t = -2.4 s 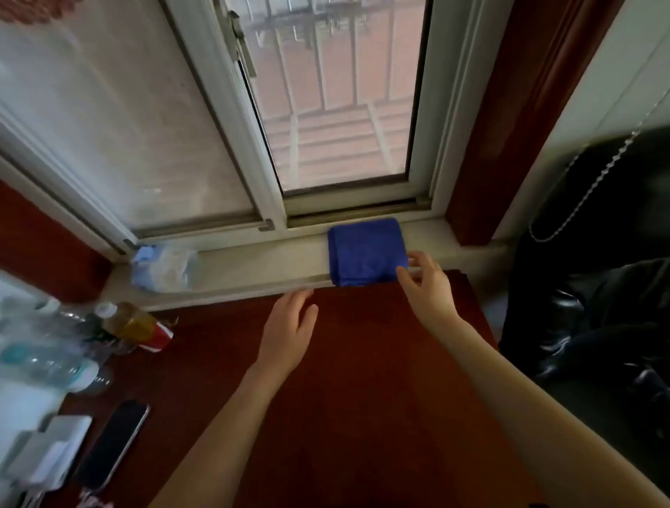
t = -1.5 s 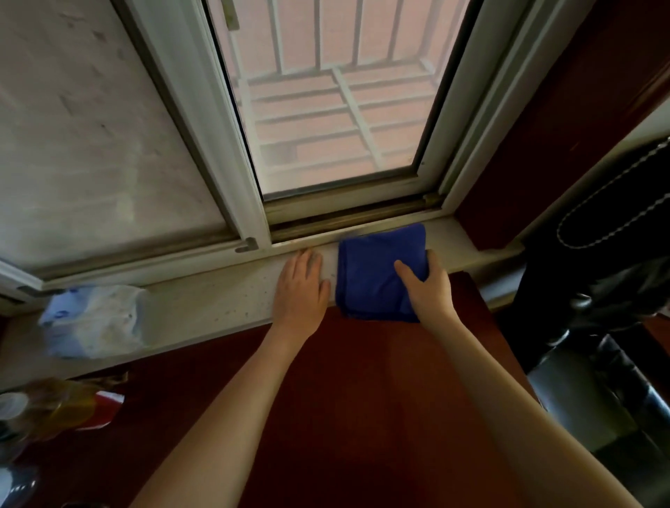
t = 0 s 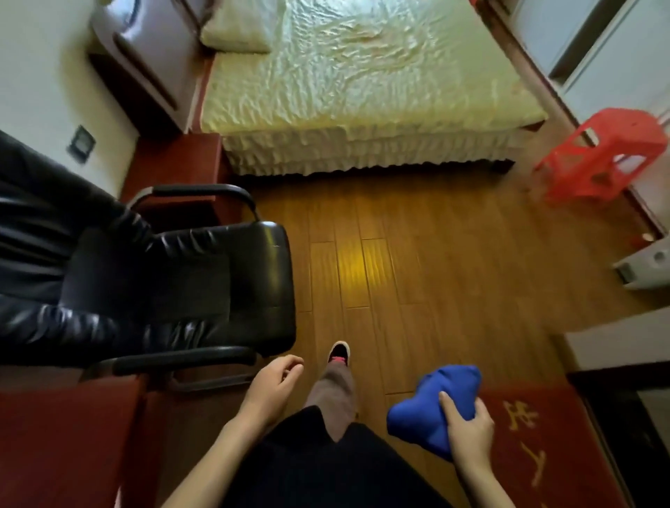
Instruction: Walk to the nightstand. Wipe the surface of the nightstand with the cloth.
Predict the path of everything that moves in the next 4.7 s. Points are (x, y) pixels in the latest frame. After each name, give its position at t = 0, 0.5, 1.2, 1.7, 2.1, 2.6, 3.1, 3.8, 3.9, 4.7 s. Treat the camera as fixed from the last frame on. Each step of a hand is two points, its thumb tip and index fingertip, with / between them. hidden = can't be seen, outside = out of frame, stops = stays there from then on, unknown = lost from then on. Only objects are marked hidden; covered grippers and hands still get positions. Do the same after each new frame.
blue folded cloth: (433, 408) (419, 188) (367, 63) (277, 34) (217, 39) (165, 68) (185, 143) (162, 145) (156, 145) (203, 142)
left hand: (301, 365)/(305, 362) (331, 196)/(334, 200) (319, 113)/(322, 116) (242, 77)/(246, 80) (201, 79)/(204, 84) (163, 101)/(167, 107) (176, 162)/(172, 166) (174, 170)/(162, 174) stops
right hand: (441, 394)/(451, 394) (422, 185)/(427, 184) (362, 66)/(366, 66) (274, 39)/(276, 37) (213, 43)/(217, 42) (165, 75)/(167, 69) (183, 140)/(184, 140) (157, 151)/(155, 150) (150, 151)/(150, 150) (201, 150)/(199, 148)

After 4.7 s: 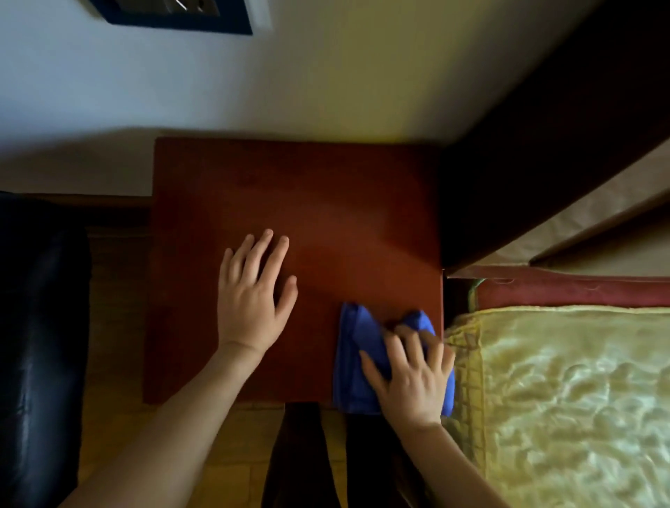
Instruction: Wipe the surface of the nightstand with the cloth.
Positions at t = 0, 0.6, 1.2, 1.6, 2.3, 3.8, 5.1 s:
blue folded cloth: (393, 361) (405, 369) (387, 264) (383, 212) (364, 211) (391, 376) (381, 192)
right hand: (370, 348)/(389, 333) (386, 350)/(408, 338) (370, 250)/(394, 242) (363, 191)/(391, 185) (344, 196)/(370, 187) (374, 356)/(399, 352) (357, 171)/(382, 161)

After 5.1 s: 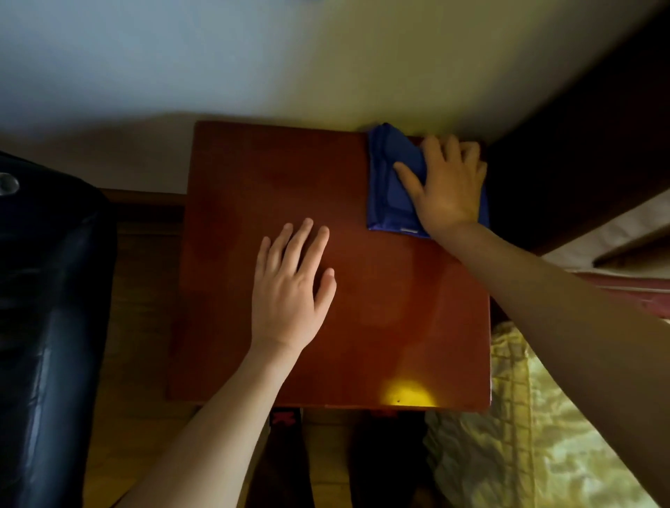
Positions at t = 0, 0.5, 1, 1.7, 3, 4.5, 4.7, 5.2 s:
blue folded cloth: (425, 185) (434, 318) (426, 336) (421, 363) (421, 333) (291, 380) (284, 279) (280, 326)
left hand: (327, 267)/(318, 230) (327, 268)/(318, 229) (326, 267)/(317, 228) (325, 267)/(316, 229) (326, 267)/(318, 229) (190, 236)/(196, 254) (192, 238)/(201, 251) (185, 234)/(196, 256)
right hand: (402, 161)/(427, 154) (411, 293)/(434, 284) (402, 316)/(427, 305) (398, 343)/(422, 334) (402, 312)/(428, 309) (258, 375)/(278, 345) (251, 268)/(275, 246) (246, 321)/(270, 302)

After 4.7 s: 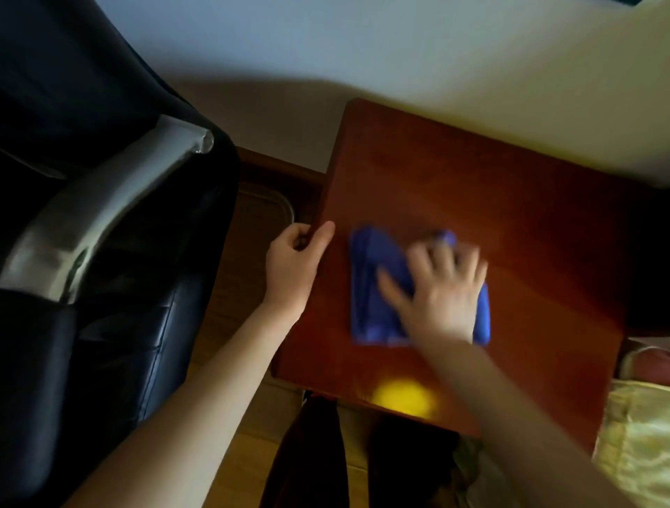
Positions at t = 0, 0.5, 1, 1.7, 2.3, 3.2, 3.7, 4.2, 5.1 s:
blue folded cloth: (417, 289) (405, 336) (394, 146) (416, 304) (392, 318) (391, 277) (410, 314) (437, 200) (432, 351)
left hand: (329, 224)/(329, 237) (332, 221)/(329, 243) (327, 227)/(325, 240) (316, 219)/(334, 228) (327, 230)/(333, 242) (325, 230)/(332, 244) (328, 229)/(334, 241) (330, 226)/(331, 235) (324, 247)/(321, 253)
right hand: (384, 270)/(412, 252) (370, 322)/(392, 307) (366, 122)/(395, 98) (383, 286)/(407, 269) (357, 299)/(382, 276) (360, 249)/(387, 240) (388, 291)/(413, 285) (421, 175)/(447, 173) (413, 323)/(437, 328)

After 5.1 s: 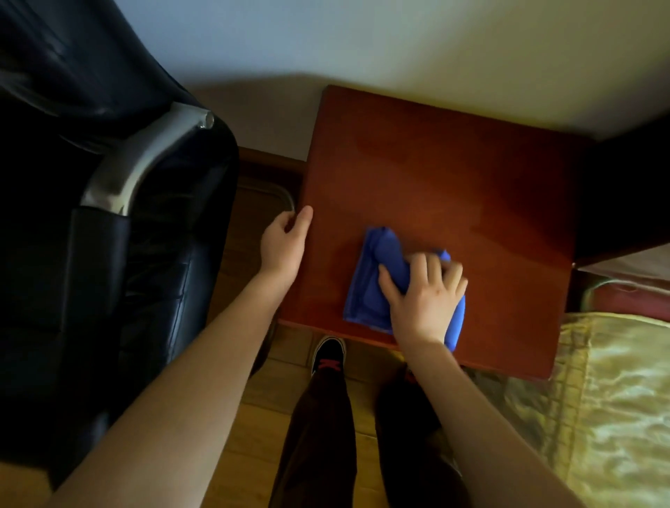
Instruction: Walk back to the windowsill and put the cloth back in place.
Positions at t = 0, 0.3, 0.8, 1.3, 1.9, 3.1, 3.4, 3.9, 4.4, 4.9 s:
blue folded cloth: (404, 288) (450, 336) hidden hidden hidden hidden hidden hidden hidden hidden
left hand: (308, 207)/(309, 217) (305, 275)/(305, 265) unknown
right hand: (386, 265)/(408, 270) (468, 289)/(485, 339) unknown

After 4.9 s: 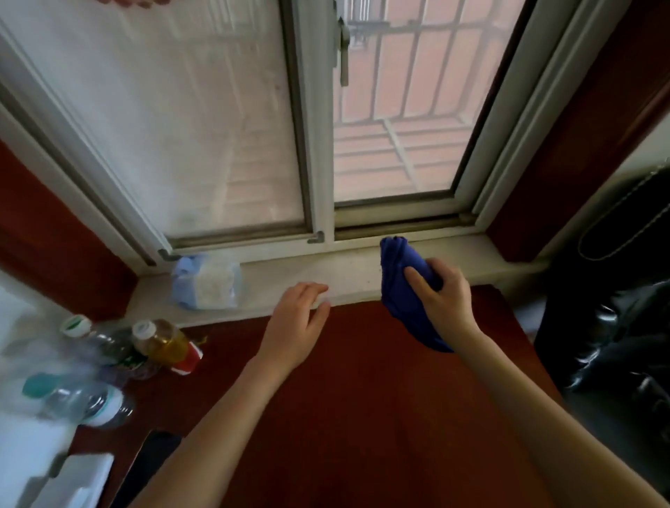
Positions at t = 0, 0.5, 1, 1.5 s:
blue folded cloth: (412, 293) (383, 257) (385, 258) (392, 265)
left hand: (328, 301)/(327, 287) (341, 267)/(336, 257) (372, 250)/(360, 256) (372, 256)/(358, 256)
right hand: (410, 267)/(416, 280) (370, 247)/(378, 244) (404, 239)/(406, 243) (417, 234)/(418, 240)

